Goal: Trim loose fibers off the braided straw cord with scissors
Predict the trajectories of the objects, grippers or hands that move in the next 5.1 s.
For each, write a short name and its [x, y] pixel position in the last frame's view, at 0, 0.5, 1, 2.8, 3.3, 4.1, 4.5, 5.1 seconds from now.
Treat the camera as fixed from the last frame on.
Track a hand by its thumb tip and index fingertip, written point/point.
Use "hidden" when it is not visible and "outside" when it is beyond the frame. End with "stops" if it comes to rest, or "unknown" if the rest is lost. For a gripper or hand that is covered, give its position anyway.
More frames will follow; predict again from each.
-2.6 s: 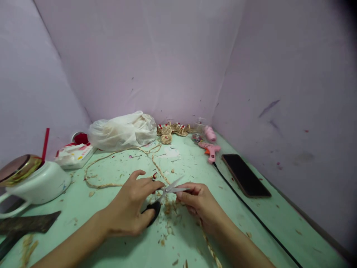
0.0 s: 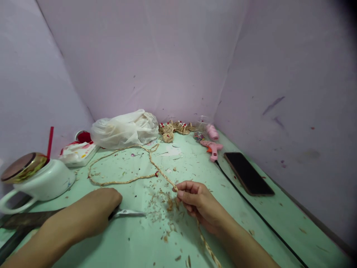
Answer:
black-handled scissors: [120, 213] [147, 185] [161, 192] hidden [114, 234] stops
braided straw cord: [157, 167] [158, 177] [159, 170] [165, 168] [161, 170] [157, 176] [153, 174] [162, 172]
left hand: [104, 209]/[114, 215] [149, 194]/[154, 185] [150, 210]/[159, 190] unknown
right hand: [177, 194]/[176, 190] [176, 196]/[170, 191] [175, 189]/[171, 188] [181, 187]/[172, 185] [179, 201]/[167, 190] [170, 197]/[165, 204] [171, 199]/[163, 206] [166, 210]/[168, 207]

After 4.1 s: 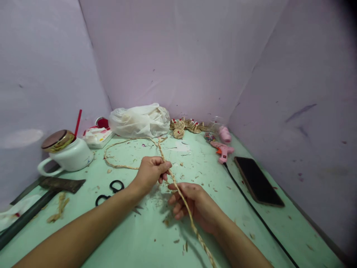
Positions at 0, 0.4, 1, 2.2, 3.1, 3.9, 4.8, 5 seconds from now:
braided straw cord: [166, 165] [163, 163] [172, 162] [160, 162] [161, 161] [173, 166] [159, 168] [159, 168]
left hand: [173, 164]/[169, 173] [163, 153]/[161, 159] [172, 161]/[171, 168] [165, 157]/[159, 163] [170, 165]/[163, 169] [179, 174]/[177, 182] [161, 158]/[158, 162] [160, 157]/[157, 161]
right hand: [177, 186]/[171, 191] [177, 188]/[169, 193] [172, 196]/[173, 195] [169, 192]/[169, 197] [170, 197]/[164, 199] [173, 190]/[167, 196] [169, 201]/[165, 206] [166, 205]/[161, 205]

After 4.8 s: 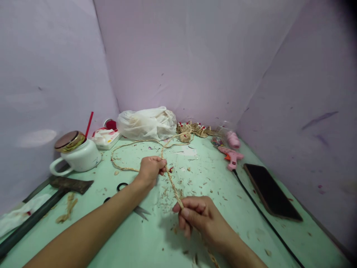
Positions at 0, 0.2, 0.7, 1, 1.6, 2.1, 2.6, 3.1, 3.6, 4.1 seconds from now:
braided straw cord: [168, 173] [167, 173] [157, 168] [152, 168] [170, 170] [170, 171] [162, 170] [167, 164] [174, 174] [162, 171]
left hand: [169, 162]/[166, 166] [168, 161]/[165, 165] [141, 141]/[142, 142] [131, 138]/[131, 139] [162, 157]/[158, 162] [166, 158]/[162, 163] [144, 141]/[143, 142] [140, 144]/[138, 147] [170, 164]/[163, 168] [141, 145]/[134, 145]
right hand: [179, 209]/[174, 214] [176, 212]/[170, 212] [179, 206]/[174, 205] [181, 206]/[174, 205] [187, 195]/[179, 189] [185, 201]/[176, 194] [184, 202]/[175, 196] [187, 196]/[180, 190] [188, 194]/[179, 191] [187, 197]/[179, 197]

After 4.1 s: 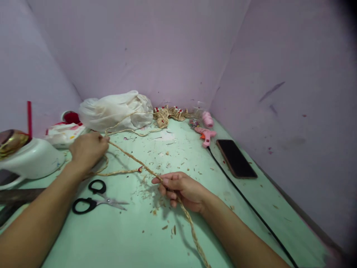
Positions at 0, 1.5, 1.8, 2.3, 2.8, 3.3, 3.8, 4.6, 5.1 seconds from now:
braided straw cord: [137, 160] [147, 176] [150, 184] [142, 170] [141, 169] [144, 167] [158, 173] [147, 168] [134, 161]
left hand: [109, 137]/[102, 139] [148, 158]/[139, 167] [151, 162]/[145, 171] [135, 149]/[131, 159] [139, 150]/[135, 160] [143, 154]/[142, 161] [155, 163]/[149, 174] [142, 150]/[133, 161] [110, 135]/[104, 139]
right hand: [162, 180]/[153, 182] [153, 195]/[155, 195] [150, 204]/[156, 205] [154, 184]/[156, 185] [154, 183]/[154, 189] [157, 182]/[158, 186] [159, 181]/[156, 185] [155, 187]/[154, 192] [160, 186]/[152, 187]

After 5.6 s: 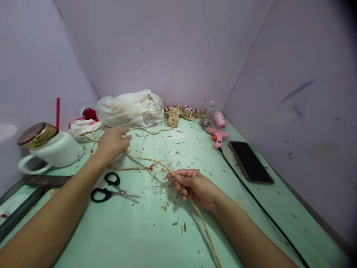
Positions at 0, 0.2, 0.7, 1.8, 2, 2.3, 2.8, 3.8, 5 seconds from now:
black-handled scissors: [117, 193] [117, 193] [117, 193] [117, 193] [117, 193] [117, 193] [117, 193] [116, 193] [141, 173]
braided straw cord: [146, 159] [168, 170] [159, 163] [144, 159] [148, 168] [169, 177] [160, 180] [145, 169] [159, 159]
left hand: [131, 138]/[128, 136] [166, 162]/[163, 168] [156, 153]/[145, 161] [112, 132]/[105, 134] [143, 146]/[143, 142] [167, 178]/[167, 182] [154, 174]/[150, 176] [94, 190]/[106, 191] [144, 183]/[144, 186]
right hand: [173, 176]/[167, 178] [173, 176]/[166, 177] [173, 184]/[165, 181] [172, 182]/[166, 182] [173, 182]/[166, 181] [173, 183]/[168, 182] [171, 201]/[170, 190] [170, 187]/[171, 182] [178, 172]/[178, 170]

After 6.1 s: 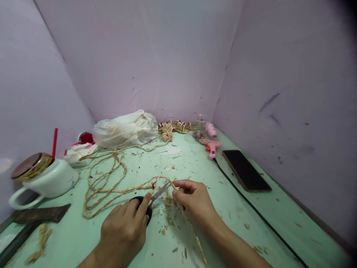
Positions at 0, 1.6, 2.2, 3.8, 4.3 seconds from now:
black-handled scissors: [152, 199] [114, 244] stops
braided straw cord: [156, 179] [158, 172] [161, 173] [137, 178] [149, 184]
left hand: [142, 212]/[151, 195] [133, 210]/[136, 209] [163, 161]/[161, 167] unknown
right hand: [173, 191]/[170, 186] [174, 184]/[175, 181] [165, 194]/[162, 198] [164, 206]/[159, 208] [167, 197]/[164, 196]

